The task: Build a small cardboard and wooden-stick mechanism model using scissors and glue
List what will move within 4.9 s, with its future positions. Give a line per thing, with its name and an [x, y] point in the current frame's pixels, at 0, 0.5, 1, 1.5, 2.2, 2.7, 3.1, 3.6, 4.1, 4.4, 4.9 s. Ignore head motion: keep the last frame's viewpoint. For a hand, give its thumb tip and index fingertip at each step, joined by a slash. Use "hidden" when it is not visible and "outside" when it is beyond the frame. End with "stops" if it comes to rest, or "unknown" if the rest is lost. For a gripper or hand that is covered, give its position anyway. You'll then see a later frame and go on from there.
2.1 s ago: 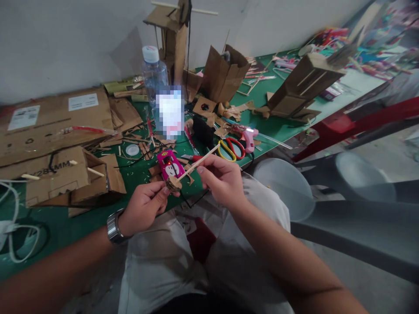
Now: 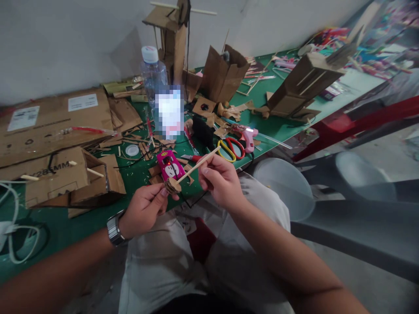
wooden stick with cardboard wheel: [193, 168] [191, 167] [194, 171] [194, 170] [192, 175] [195, 180] [185, 196] [185, 201] [195, 194] [191, 187] [191, 188]
left hand: [167, 188]/[172, 202] [165, 187]/[173, 198] [169, 189]/[174, 202] [169, 188]/[173, 198] [170, 191]/[170, 201] [174, 193]/[166, 206] [176, 198]/[171, 208] [175, 201]/[173, 210] [179, 200]/[177, 202] [175, 195]/[175, 199] [177, 194]/[178, 195]
right hand: [200, 169]/[204, 172] [199, 166]/[201, 175] [191, 170]/[191, 171] [202, 159]/[198, 167] [196, 164]/[196, 173] [203, 175]/[199, 175] [193, 193]/[190, 197] [180, 210]/[178, 194] [194, 198]/[191, 191] [196, 193]/[195, 185] [200, 190]/[194, 186]

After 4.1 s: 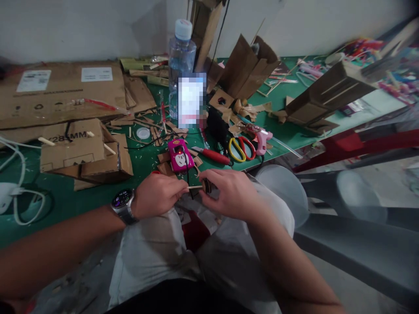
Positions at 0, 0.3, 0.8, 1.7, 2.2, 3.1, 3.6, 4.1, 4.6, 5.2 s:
wooden stick with cardboard wheel: [204, 187] [201, 179] [201, 180] [194, 169] [177, 163] [173, 151] [164, 190] [146, 195] [136, 199] [122, 206]
left hand: [188, 190]/[184, 192] [185, 184]/[182, 188] [187, 183]/[186, 185] [174, 167]/[173, 170] [172, 163]/[172, 161] [168, 153]/[168, 150] [160, 204]/[156, 188] [140, 201]/[136, 200] [129, 190]/[124, 206] [102, 185]/[118, 199]
right hand: [202, 191]/[200, 183] [205, 186]/[204, 178] [209, 184]/[203, 179] [206, 175]/[200, 165] [191, 168]/[187, 166] [186, 154]/[181, 150] [180, 194]/[180, 188] [158, 196]/[159, 194] [151, 201]/[153, 194] [140, 212]/[148, 205]

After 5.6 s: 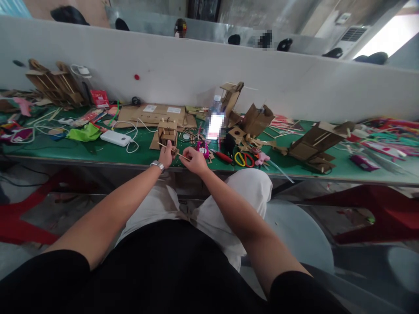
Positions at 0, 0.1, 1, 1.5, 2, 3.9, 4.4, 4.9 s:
right hand: [180, 157]/[184, 157] [180, 157]/[184, 157] [182, 156]/[186, 158] [182, 155]/[187, 158] [183, 155]/[187, 156] [165, 196]/[167, 191] [164, 202]/[166, 196] [172, 186]/[180, 188]

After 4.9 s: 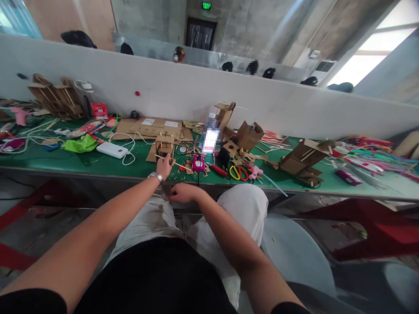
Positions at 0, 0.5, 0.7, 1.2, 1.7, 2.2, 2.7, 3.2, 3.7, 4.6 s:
wooden stick with cardboard wheel: [174, 162] [177, 165] [176, 166] [182, 166] [181, 166] [180, 165] [183, 166] [180, 166] [179, 164] [176, 162]
left hand: [169, 152]/[171, 165] [177, 158]/[175, 168] [177, 157]/[175, 167] [181, 165]/[178, 167] [180, 164]/[178, 165] [179, 161]/[177, 164] [181, 164]/[179, 166] [179, 162]/[177, 164] [178, 160]/[176, 163] [176, 158]/[173, 162]
right hand: [167, 200]/[175, 202] [183, 168]/[184, 169] [179, 170]/[180, 174] [185, 169]/[183, 170] [183, 169]/[182, 172] [182, 169]/[180, 171] [185, 169]/[182, 172] [183, 170]/[181, 171] [182, 168]/[179, 169] [180, 166]/[180, 171]

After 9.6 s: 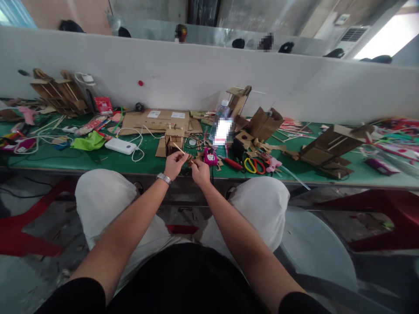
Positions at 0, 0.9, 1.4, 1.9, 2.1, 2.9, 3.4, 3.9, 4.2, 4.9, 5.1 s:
wooden stick with cardboard wheel: [190, 159] [189, 158] [192, 154] [194, 153] [191, 160] [195, 158] [199, 155] [201, 149] stops
small cardboard box model with sticks: [174, 140] [174, 140] [174, 140] [174, 140] [174, 140] [174, 140] [174, 140] [174, 140] [176, 142] [175, 149] [175, 153]
left hand: [188, 154]/[187, 157] [187, 153]/[185, 156] [178, 146]/[179, 149] [147, 139]/[155, 143] [142, 144]/[152, 142] [156, 148]/[169, 149] [152, 145]/[169, 147] [169, 150]/[161, 141] [171, 151]/[167, 144] [168, 160]/[166, 154] [168, 163]/[166, 155]
right hand: [192, 163]/[189, 167] [191, 162]/[190, 165] [194, 158]/[192, 164] [195, 161]/[191, 161] [189, 161]/[188, 164] [179, 166]/[182, 163] [183, 166]/[187, 157] [204, 152]/[196, 156] [200, 155]/[196, 155] stops

